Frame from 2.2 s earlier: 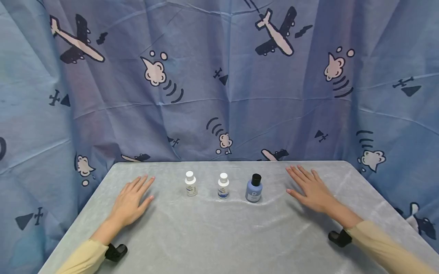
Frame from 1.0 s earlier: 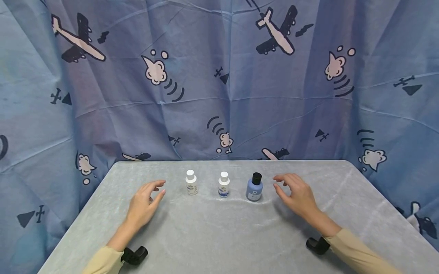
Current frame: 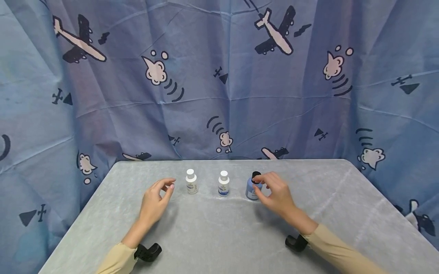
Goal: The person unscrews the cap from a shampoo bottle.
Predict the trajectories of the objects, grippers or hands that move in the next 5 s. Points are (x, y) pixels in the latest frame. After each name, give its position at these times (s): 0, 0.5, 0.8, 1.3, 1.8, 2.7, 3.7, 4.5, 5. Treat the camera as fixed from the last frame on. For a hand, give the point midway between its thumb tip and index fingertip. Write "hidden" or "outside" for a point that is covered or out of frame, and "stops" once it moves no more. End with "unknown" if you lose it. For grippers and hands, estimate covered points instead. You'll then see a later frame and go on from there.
left hand: (182, 182) (187, 182) (189, 182) (190, 181) (192, 179) (198, 178) (200, 180) stops
right hand: (261, 183) (249, 185) (243, 183) (233, 181) (226, 179) (213, 178) (207, 175) (205, 172) (203, 172)

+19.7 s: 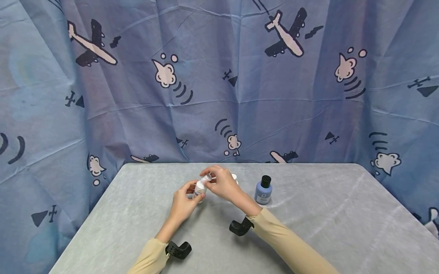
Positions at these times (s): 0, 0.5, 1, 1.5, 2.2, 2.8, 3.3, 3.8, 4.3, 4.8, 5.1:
small white bottle with pale label: (199, 190) (195, 190) (191, 188) (189, 186) stops
white screw cap: (205, 179) (201, 180) (200, 177) (201, 179) (201, 186) (200, 190) stops
left hand: (210, 187) (206, 188) (201, 186) (197, 185) (195, 184) (192, 185) (190, 189) (194, 191) (202, 191) (213, 189) (219, 189)
right hand: (210, 179) (208, 180) (205, 177) (207, 178) (207, 186) (206, 191) (207, 192) (209, 192) (216, 193) (229, 192) (236, 189)

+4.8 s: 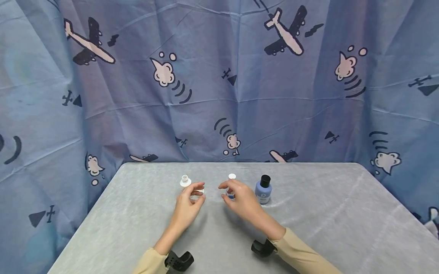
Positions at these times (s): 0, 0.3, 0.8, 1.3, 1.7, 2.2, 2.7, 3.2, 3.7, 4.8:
left hand: (213, 189) (218, 189) (229, 187) (234, 183) (238, 184) (239, 186) (240, 187) (239, 188) (236, 185) (234, 188)
right hand: (228, 192) (236, 188) (244, 181) (244, 176) (242, 177) (241, 177) (240, 177) (237, 177) (235, 176) (234, 179)

